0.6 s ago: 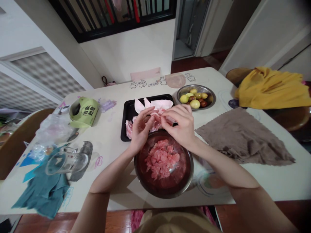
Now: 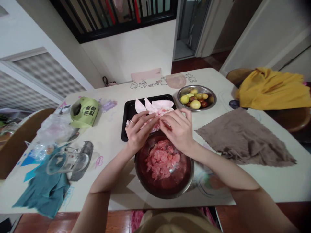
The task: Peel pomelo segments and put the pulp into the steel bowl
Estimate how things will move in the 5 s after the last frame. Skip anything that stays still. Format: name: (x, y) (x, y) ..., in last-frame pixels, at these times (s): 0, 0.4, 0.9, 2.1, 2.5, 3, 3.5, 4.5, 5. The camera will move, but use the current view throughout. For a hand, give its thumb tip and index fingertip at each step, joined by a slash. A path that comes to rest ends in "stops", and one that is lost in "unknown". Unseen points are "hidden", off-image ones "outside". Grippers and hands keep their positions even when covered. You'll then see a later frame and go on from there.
pink pomelo segment: (160, 120) (159, 121) (158, 123) (156, 121) (159, 120) (159, 118) (158, 118) (163, 115) (157, 118)
left hand: (152, 123)/(160, 119) (153, 126)/(160, 120) (154, 129)/(160, 122) (146, 111)/(147, 113) (151, 117)/(151, 116) (152, 118)/(154, 116) (156, 120)/(157, 120) (149, 120)/(157, 119) (159, 122)/(158, 121)
right hand: (161, 119)/(160, 121) (161, 121)/(159, 123) (160, 124)/(158, 126) (163, 119)/(161, 121) (166, 115)/(163, 117) (165, 114)/(163, 116) (161, 120)/(158, 117) (167, 109)/(166, 112) (163, 118)/(159, 117)

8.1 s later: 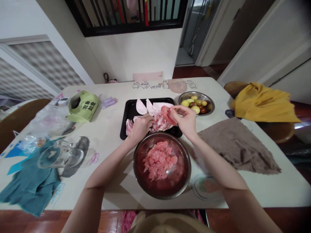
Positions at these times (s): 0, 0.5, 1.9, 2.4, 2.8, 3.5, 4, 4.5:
pink pomelo segment: (168, 115) (170, 114) (161, 120) (158, 119) (159, 122) (158, 121) (160, 123) (164, 120)
left hand: (150, 121)/(155, 123) (152, 119)/(157, 119) (163, 126)/(163, 116) (162, 124)/(159, 113) (161, 123)/(161, 116) (160, 123)/(159, 116) (157, 123)/(158, 120) (157, 122)/(155, 117)
right hand: (171, 109)/(170, 111) (172, 108)/(172, 108) (169, 118)/(165, 118) (166, 122)/(161, 119) (169, 118)/(165, 117) (167, 120)/(163, 118) (170, 121)/(166, 118) (181, 115)/(174, 112)

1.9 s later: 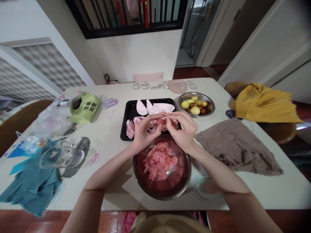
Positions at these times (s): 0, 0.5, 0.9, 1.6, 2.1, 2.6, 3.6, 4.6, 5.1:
left hand: (163, 126)/(163, 117) (161, 124)/(159, 114) (161, 124)/(161, 117) (160, 123)/(159, 116) (156, 123)/(158, 120) (157, 122)/(155, 117) (160, 124)/(162, 120) (161, 126)/(165, 115) (160, 123)/(162, 125)
right hand: (169, 119)/(165, 119) (166, 123)/(161, 120) (169, 118)/(165, 117) (167, 120)/(163, 119) (169, 121)/(165, 118) (180, 115)/(173, 113) (169, 121)/(164, 119) (165, 124)/(162, 123) (171, 114)/(170, 115)

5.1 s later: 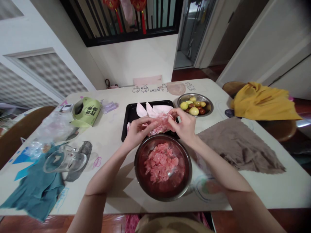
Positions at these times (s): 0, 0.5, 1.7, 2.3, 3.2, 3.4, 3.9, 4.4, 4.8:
pink pomelo segment: (160, 122) (164, 121) (157, 122) (158, 123) (158, 126) (158, 126) (152, 124) (153, 124) (155, 127)
left hand: (159, 125)/(161, 127) (165, 130)/(161, 119) (157, 123)/(157, 117) (156, 123)/(157, 118) (152, 126)/(156, 124) (153, 127)/(156, 123) (156, 126)/(157, 118) (161, 127)/(158, 120) (159, 130)/(158, 124)
right hand: (169, 115)/(168, 116) (168, 115)/(168, 115) (161, 123)/(157, 121) (163, 121)/(159, 119) (167, 123)/(161, 123) (167, 124)/(162, 123) (159, 128)/(156, 123) (161, 123)/(158, 123) (165, 123)/(161, 125)

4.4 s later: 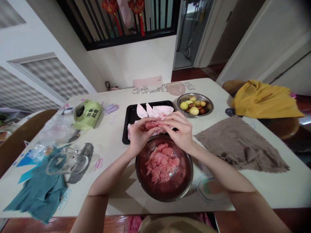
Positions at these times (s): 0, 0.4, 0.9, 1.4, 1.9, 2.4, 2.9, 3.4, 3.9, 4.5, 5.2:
pink pomelo segment: (153, 125) (155, 128) (155, 129) (151, 125) (152, 125) (152, 129) (153, 132) (154, 131) (161, 130) (155, 125) (157, 128)
left hand: (161, 127)/(158, 120) (159, 130)/(158, 125) (157, 129)/(156, 126) (155, 126)/(150, 120) (152, 125)/(148, 113) (151, 126)/(150, 112) (152, 130)/(153, 117) (154, 130)/(154, 116) (155, 130)/(163, 124) (151, 125)/(152, 122) (155, 127)/(157, 124)
right hand: (161, 124)/(158, 124) (165, 123)/(161, 125) (166, 123)/(163, 125) (167, 114)/(166, 115) (163, 118)/(161, 115) (162, 125)/(159, 125) (160, 132)/(157, 132) (160, 129)/(160, 132) (165, 127)/(166, 128) (167, 130)/(166, 132) (164, 128)/(165, 130)

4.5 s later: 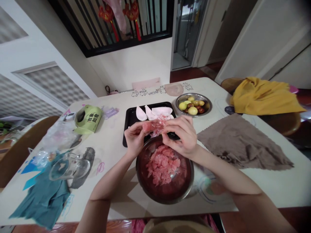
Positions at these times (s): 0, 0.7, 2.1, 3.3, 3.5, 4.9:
pink pomelo segment: (152, 127) (155, 130) (160, 132) hidden hidden hidden
left hand: (149, 127)/(150, 124) (153, 129)/(155, 126) (162, 137)/(162, 129) (154, 142)/(156, 136) (154, 141)/(154, 132) (143, 136)/(139, 119)
right hand: (164, 132)/(163, 133) (161, 130)/(162, 132) (166, 125)/(164, 126) (168, 144)/(165, 146) (166, 145)/(166, 147) (166, 129)/(167, 130)

